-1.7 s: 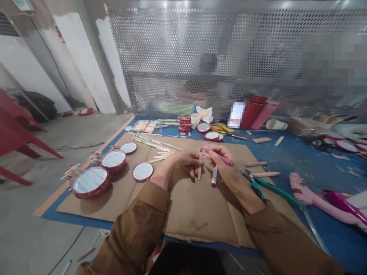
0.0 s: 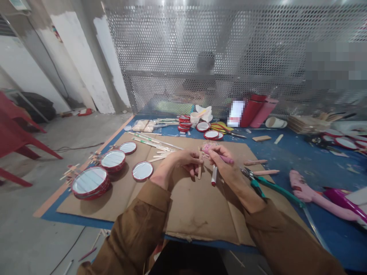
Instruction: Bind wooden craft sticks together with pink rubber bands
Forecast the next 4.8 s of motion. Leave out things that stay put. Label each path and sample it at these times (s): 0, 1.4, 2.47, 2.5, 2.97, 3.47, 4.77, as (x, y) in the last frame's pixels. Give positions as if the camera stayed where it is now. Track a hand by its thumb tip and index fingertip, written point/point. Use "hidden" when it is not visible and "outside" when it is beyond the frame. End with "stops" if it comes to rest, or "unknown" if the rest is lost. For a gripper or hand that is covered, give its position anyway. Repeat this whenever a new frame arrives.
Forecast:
right hand: (206, 149)/(208, 153) (208, 141)/(211, 147) (207, 146)/(205, 151) stops

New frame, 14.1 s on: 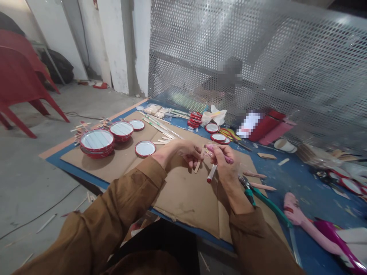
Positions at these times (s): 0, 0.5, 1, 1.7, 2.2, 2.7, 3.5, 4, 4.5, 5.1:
left hand: (208, 164)/(201, 163) (208, 163)/(202, 162) (206, 163)/(202, 163) (208, 163)/(201, 163) (210, 164)/(199, 163) (208, 162)/(201, 162) (208, 162)/(200, 161) (208, 163)/(200, 161) (214, 154)/(204, 158) (216, 153)/(203, 156)
right hand: (214, 145)/(212, 150) (215, 145)/(213, 150) (216, 144)/(212, 149) (217, 142)/(212, 149) (221, 140)/(214, 149) (220, 140)/(213, 149) (220, 141)/(213, 150) (217, 141)/(213, 150) (221, 142)/(216, 145) (214, 147)/(209, 154)

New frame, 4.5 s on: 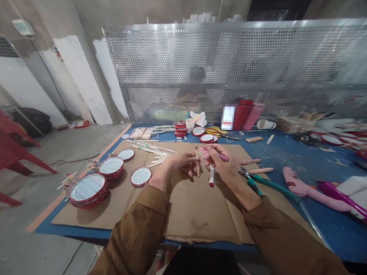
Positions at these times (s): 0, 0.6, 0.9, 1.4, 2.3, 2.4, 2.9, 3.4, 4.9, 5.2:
pink craft knife: (217, 154) (212, 157) stops
right hand: (207, 146)/(205, 149) (202, 153)/(201, 160) (200, 154)/(199, 160) (200, 153)/(199, 160) (200, 153)/(200, 161) stops

